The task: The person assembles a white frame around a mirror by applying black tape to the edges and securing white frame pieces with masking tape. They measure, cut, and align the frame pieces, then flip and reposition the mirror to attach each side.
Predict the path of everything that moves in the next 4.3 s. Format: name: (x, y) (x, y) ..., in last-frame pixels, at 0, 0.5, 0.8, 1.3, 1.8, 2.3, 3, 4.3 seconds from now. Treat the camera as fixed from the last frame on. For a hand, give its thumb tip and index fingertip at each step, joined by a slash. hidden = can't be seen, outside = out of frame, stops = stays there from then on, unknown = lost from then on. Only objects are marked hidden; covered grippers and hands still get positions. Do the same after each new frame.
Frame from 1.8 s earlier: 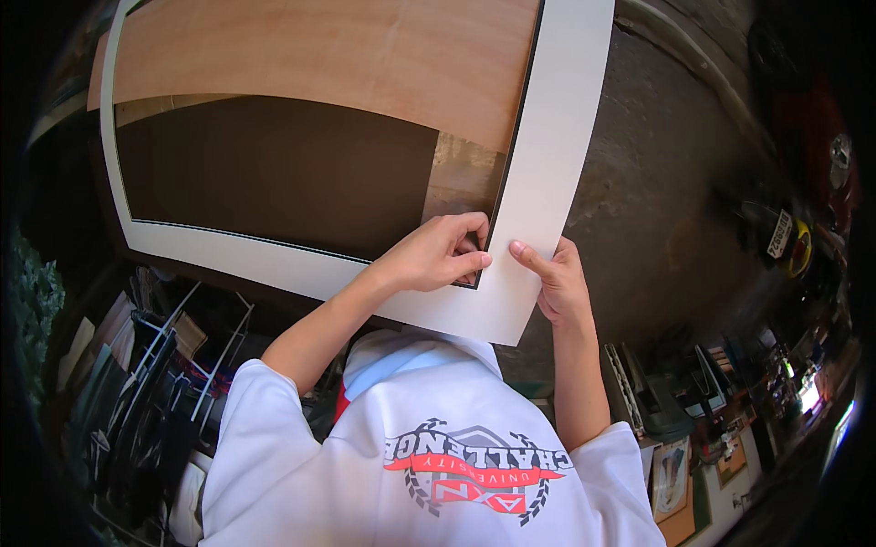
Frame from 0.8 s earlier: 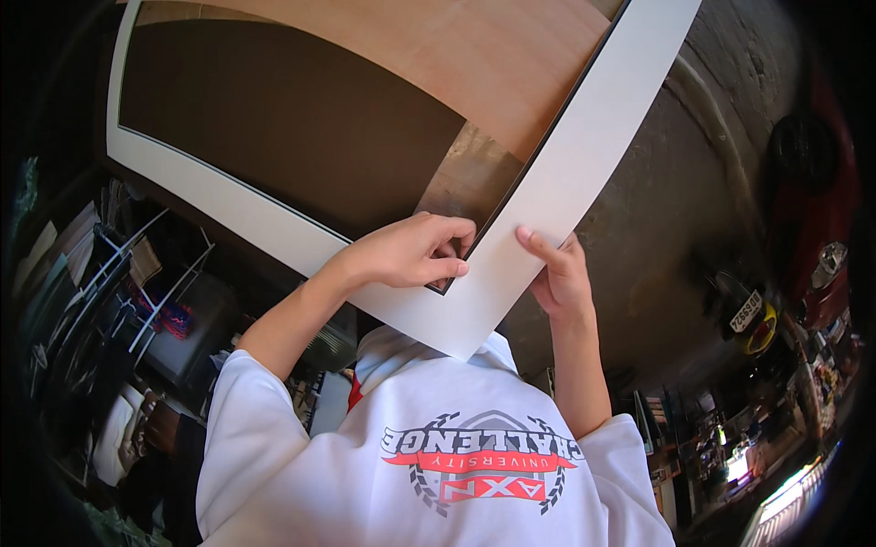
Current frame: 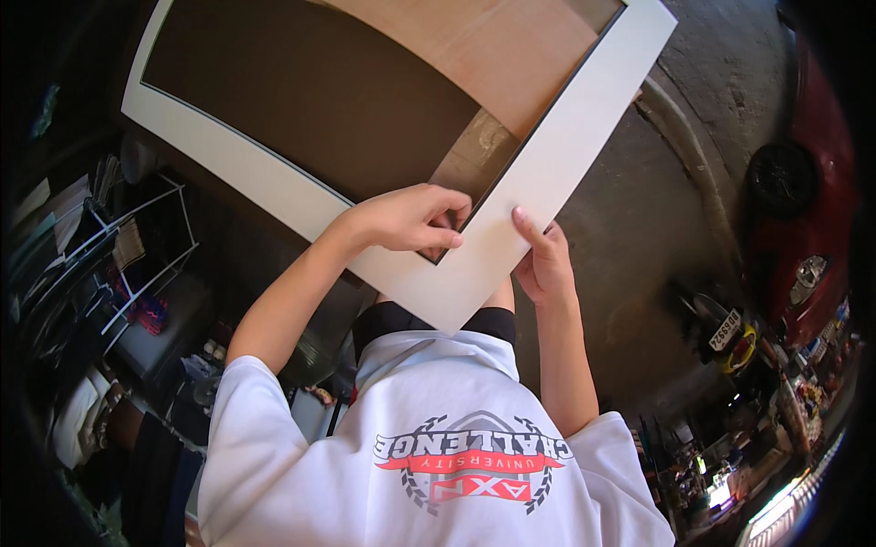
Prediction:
white mat frame: (564, 153) (569, 135) (583, 117) (586, 117) (584, 126) (583, 127) (574, 137) (600, 120)
left hand: (462, 245)/(449, 235) (457, 212)/(450, 199) (559, 92)/(545, 93) (563, 90)/(555, 99) (564, 88)/(560, 99) (573, 97)/(560, 102) (576, 98)/(561, 105) (564, 117)/(553, 121)
right hand: (518, 209)/(509, 198) (549, 165)/(540, 157) (541, 173)/(529, 167) (557, 161)/(543, 157) (559, 163)/(547, 156) (562, 163)/(553, 150) (565, 161)/(555, 150) (654, 93)/(632, 82)

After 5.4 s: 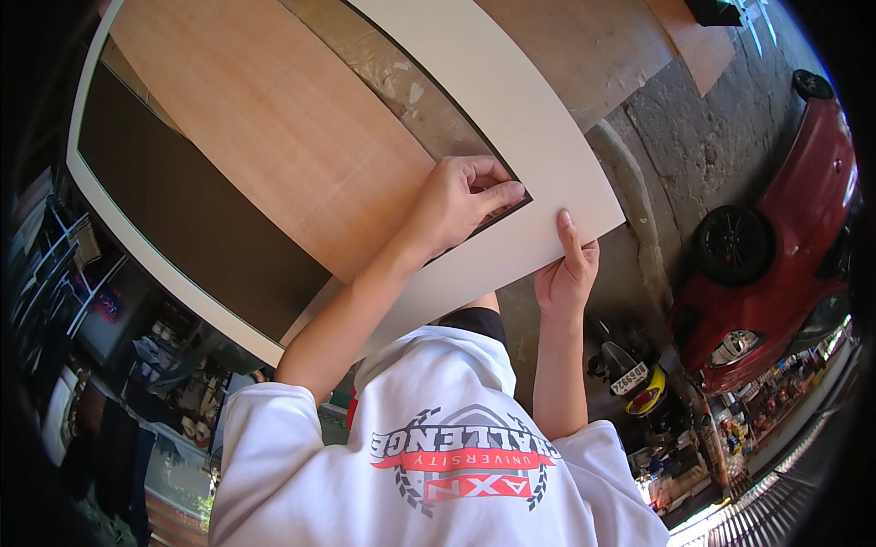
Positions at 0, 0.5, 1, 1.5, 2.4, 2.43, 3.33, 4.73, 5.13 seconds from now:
white mat frame: (445, 283) (455, 281) (460, 278) (463, 279) (457, 286) (456, 286) (459, 276) (458, 277) (457, 284)
left hand: (521, 187)/(520, 194) (520, 188)/(518, 192) (509, 206)/(510, 202) (515, 208)/(510, 202) (526, 208)/(523, 204) (526, 206)/(523, 203) (523, 192)/(521, 192) (533, 196)/(526, 188) (535, 202)/(529, 194)
right hand: (568, 215)/(566, 196) (562, 215)/(558, 195) (566, 211)/(561, 195) (565, 212)/(561, 195) (551, 227)/(545, 213) (552, 226)/(546, 212) (559, 219)/(548, 208) (503, 242)/(496, 226) (499, 250)/(503, 225)

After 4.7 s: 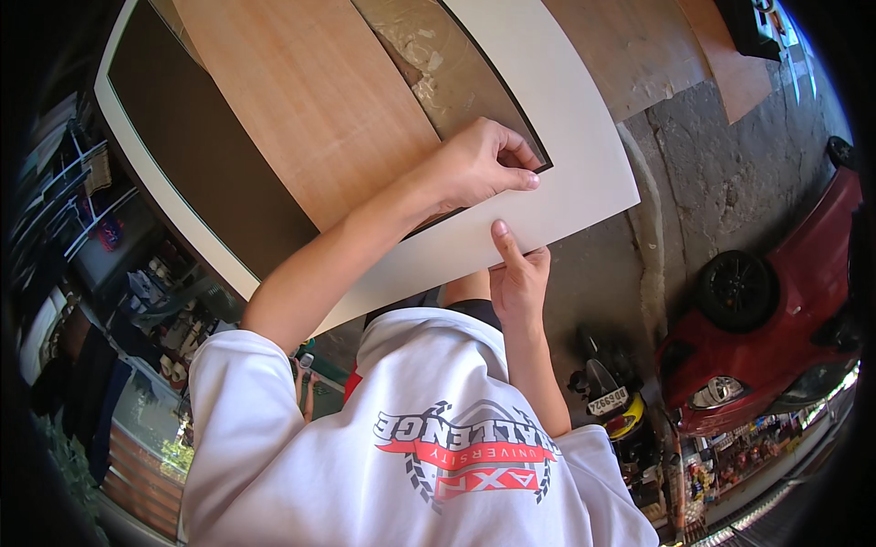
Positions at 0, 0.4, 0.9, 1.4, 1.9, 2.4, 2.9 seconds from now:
white mat frame: (449, 252) (446, 257) (447, 249) (401, 251) (403, 240) (420, 218) (375, 263)
left hand: (538, 183)/(533, 175) (539, 188)/(535, 181) (533, 185)/(532, 174) (388, 300)/(373, 271) (406, 304)/(388, 272) (297, 295)/(295, 294) (292, 307)/(292, 307)
right hand: (500, 225)/(497, 209) (495, 231)/(504, 208) (522, 220)/(525, 196) (548, 206)/(551, 173) (541, 189)/(539, 153) (521, 243)/(534, 215) (449, 270)/(435, 235)

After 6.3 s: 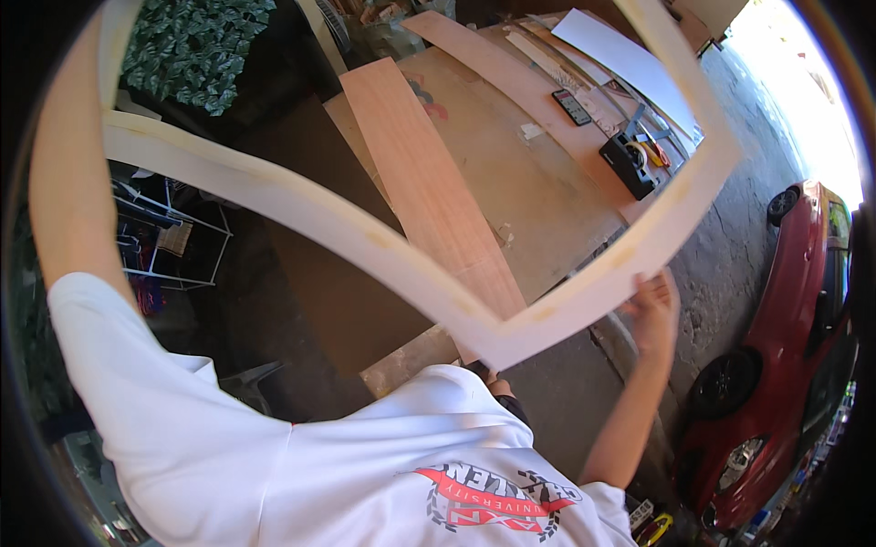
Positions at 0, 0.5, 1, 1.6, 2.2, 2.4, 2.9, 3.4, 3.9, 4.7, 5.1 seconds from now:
white mat frame: (623, 271) (480, 287) (492, 304) (494, 305) (494, 305) (517, 292) stops
long plywood strip: (431, 185) (424, 191) (426, 192) (447, 189) (500, 178) stops
small piece of masking tape: hidden hidden hidden hidden hidden hidden hidden hidden hidden (659, 185) (629, 235)
right hand: (639, 275)/(637, 263) (508, 313)/(509, 316) (530, 328)/(528, 321) (558, 301)/(551, 293) (615, 267)/(613, 266) (588, 270)/(587, 256) (572, 271)/(568, 254) (575, 274)/(567, 255) (631, 237)/(631, 229) (665, 179)/(656, 179) (635, 242)/(630, 238)

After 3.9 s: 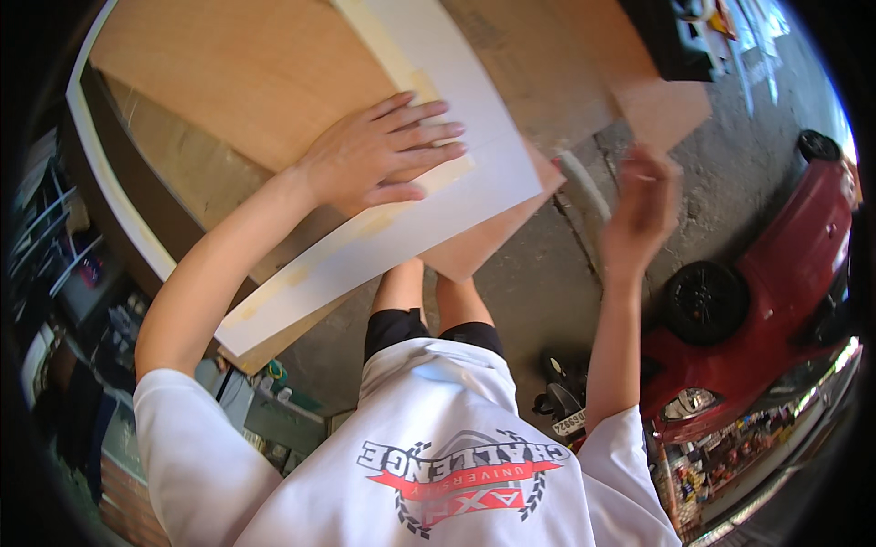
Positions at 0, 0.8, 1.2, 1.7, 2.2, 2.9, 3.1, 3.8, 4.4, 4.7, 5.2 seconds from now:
small piece of masking tape: hidden (718, 69) (627, 148) (463, 188) (460, 183) (457, 182) (458, 171) stops
left hand: (418, 190)/(458, 149) (413, 192)/(452, 156) (421, 190)/(456, 154) (422, 190)/(457, 155) (424, 189)/(464, 152) (426, 188)/(465, 153) (431, 189)/(462, 152) (426, 189)/(461, 151) (430, 198)/(463, 169) stops
right hand: (627, 168)/(632, 149) (735, 68)/(713, 53) (633, 167)/(625, 156) (476, 174)/(476, 184) (470, 167)/(478, 183) (463, 158)/(482, 183) (466, 166)/(498, 191) (464, 164)/(497, 190) (479, 181)/(466, 216) (475, 188)/(461, 220) (481, 182)/(463, 215)

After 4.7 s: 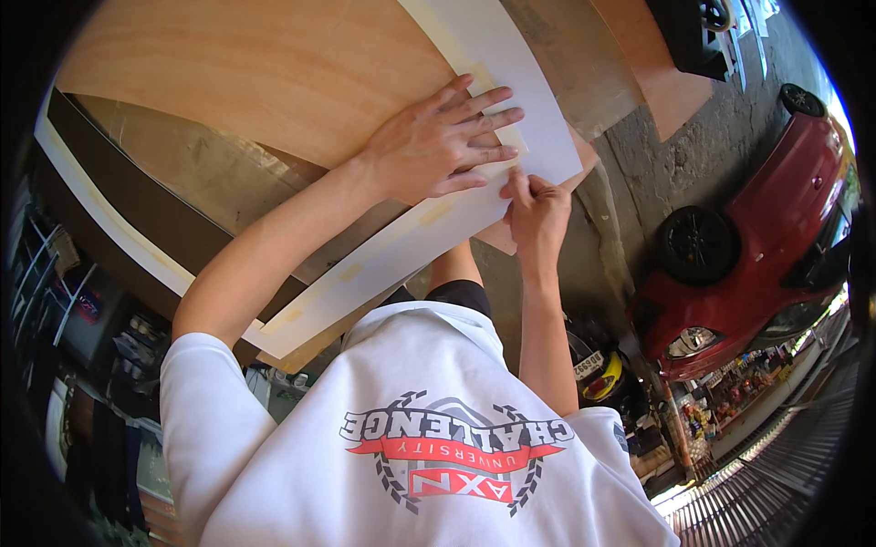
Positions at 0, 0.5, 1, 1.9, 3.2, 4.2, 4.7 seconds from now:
white mat frame: (404, 246) (404, 246) (404, 246) (404, 246) (370, 242) (412, 206) (412, 206)
long plywood strip: (239, 57) (239, 57) (239, 57) (239, 57) (238, 75) (173, 217) (173, 217)
left hand: (484, 181)/(515, 152) (484, 181)/(515, 153) (485, 185)/(507, 159) (497, 181)/(513, 154) (189, 343)/(196, 340) (246, 340)/(244, 335) (281, 380)/(282, 377)
right hand: (517, 168)/(505, 198) (525, 163)/(509, 193) (525, 164)/(507, 196) (519, 171)/(526, 203) (508, 226)/(500, 206) (480, 301)/(480, 306) (719, 41)/(706, 29)

